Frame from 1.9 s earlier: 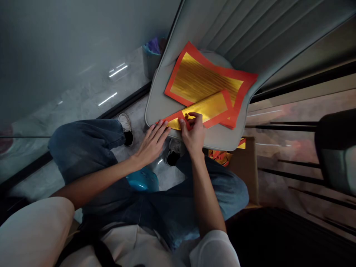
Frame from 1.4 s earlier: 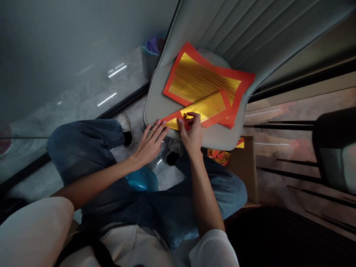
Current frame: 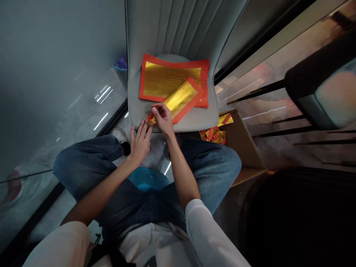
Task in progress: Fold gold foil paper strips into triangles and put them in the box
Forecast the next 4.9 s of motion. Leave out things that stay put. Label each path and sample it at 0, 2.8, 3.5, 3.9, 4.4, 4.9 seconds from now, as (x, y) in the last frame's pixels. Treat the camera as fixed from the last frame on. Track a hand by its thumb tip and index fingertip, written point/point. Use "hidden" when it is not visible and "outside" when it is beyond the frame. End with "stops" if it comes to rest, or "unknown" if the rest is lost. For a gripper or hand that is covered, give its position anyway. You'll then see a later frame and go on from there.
folded gold foil paper with red border: (177, 102) (160, 110) (164, 115) (167, 111) (167, 109) (167, 108)
left hand: (147, 139)/(154, 123) (155, 81)/(158, 80) (170, 92)/(172, 91) (151, 135)/(151, 127) (147, 125)/(147, 123) (146, 133)/(148, 128)

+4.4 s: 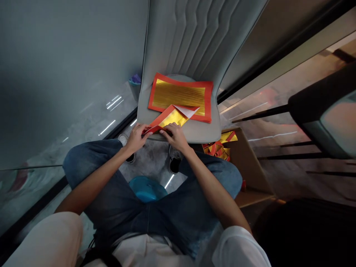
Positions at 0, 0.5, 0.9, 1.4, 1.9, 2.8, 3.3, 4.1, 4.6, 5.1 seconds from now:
left hand: (152, 132)/(152, 130) (150, 139)/(153, 134) (153, 149)/(157, 135) (151, 152)/(157, 136) (151, 152)/(157, 135) (150, 151)/(155, 134) (149, 150)/(153, 133) (149, 146)/(153, 130) stops
right hand: (160, 130)/(161, 133) (159, 126)/(163, 131) (161, 130)/(164, 130) (167, 133)/(168, 131) (163, 127)/(166, 130) (163, 126)/(165, 128) (163, 126)/(165, 126) (162, 125)/(164, 126) (163, 125)/(164, 124) (142, 128)/(142, 120)

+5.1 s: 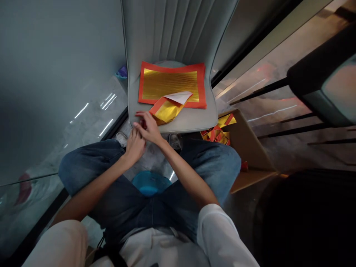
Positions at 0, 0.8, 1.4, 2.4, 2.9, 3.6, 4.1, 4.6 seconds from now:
folded gold foil paper with red border: (167, 108) (168, 109) (166, 114) (171, 106) (166, 118) (161, 117) (163, 119) (166, 118)
left hand: (144, 141)/(148, 126) (147, 133)/(149, 126) (149, 121)/(146, 114) (152, 109)/(156, 109) (153, 126)/(155, 121) (157, 114)/(159, 110) (158, 113)/(161, 109) (163, 121)/(160, 122)
right hand: (134, 125)/(133, 116) (162, 112)/(160, 110) (176, 100)/(174, 96) (191, 115)/(185, 115) (178, 128)/(173, 127) (166, 115)/(164, 113) (168, 117)/(169, 117) (172, 124)/(177, 120)

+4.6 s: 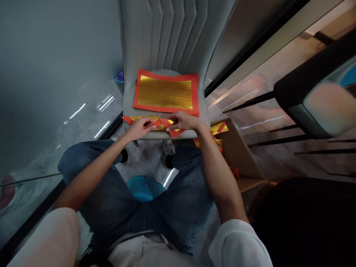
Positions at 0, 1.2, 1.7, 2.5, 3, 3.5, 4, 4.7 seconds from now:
folded gold foil paper with red border: (160, 124) (158, 123) (157, 123) (154, 124) (154, 124) (156, 118) (154, 101) (152, 99)
left hand: (157, 126)/(154, 127) (153, 125)/(152, 113) (156, 119)/(154, 116) (156, 119)/(155, 116) (157, 118)/(156, 117) (157, 112)/(153, 111) (149, 101)/(146, 102) (145, 99)/(142, 100)
right hand: (165, 129)/(170, 126) (165, 122)/(163, 119) (162, 118)/(163, 119) (160, 117)/(162, 117) (160, 117)/(162, 116) (167, 105)/(170, 100) (156, 109)/(159, 110) (151, 119)/(157, 118)

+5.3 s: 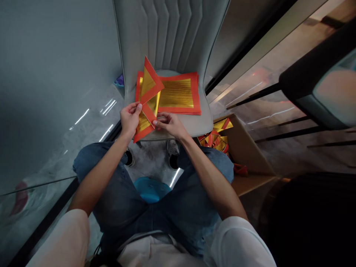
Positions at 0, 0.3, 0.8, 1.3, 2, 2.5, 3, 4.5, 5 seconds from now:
folded gold foil paper with red border: (149, 102) (152, 104) (151, 107) (155, 111) (157, 110) (160, 98) (146, 115) (153, 121) (153, 119)
left hand: (143, 102)/(141, 104) (147, 107)/(144, 108) (146, 110)/(143, 111) (149, 113)/(145, 113) (150, 113)/(146, 113) (149, 103)/(147, 104) (141, 117)/(145, 117) (142, 137)/(151, 134) (143, 137)/(148, 135)
right hand: (151, 124)/(155, 120) (153, 118)/(159, 118) (156, 112)/(162, 116) (161, 104)/(164, 110) (172, 99)/(166, 104) (178, 98)/(173, 93) (171, 138)/(165, 116) (157, 140)/(157, 140) (158, 139)/(158, 139)

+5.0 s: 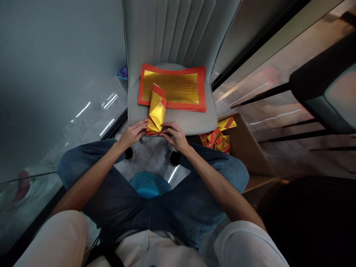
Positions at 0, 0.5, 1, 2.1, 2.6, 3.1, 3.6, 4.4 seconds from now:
left hand: (145, 132)/(151, 130) (150, 132)/(149, 126) (151, 126)/(150, 122) (150, 126)/(153, 122) (155, 132)/(156, 124) (153, 127)/(156, 123) (152, 125)/(154, 121) (151, 124)/(153, 122)
right hand: (160, 135)/(161, 135) (158, 133)/(160, 133) (158, 128)/(161, 131) (157, 134)/(154, 127) (163, 134)/(162, 131) (161, 129)/(161, 128) (164, 125)/(162, 124) (163, 124)/(161, 122)

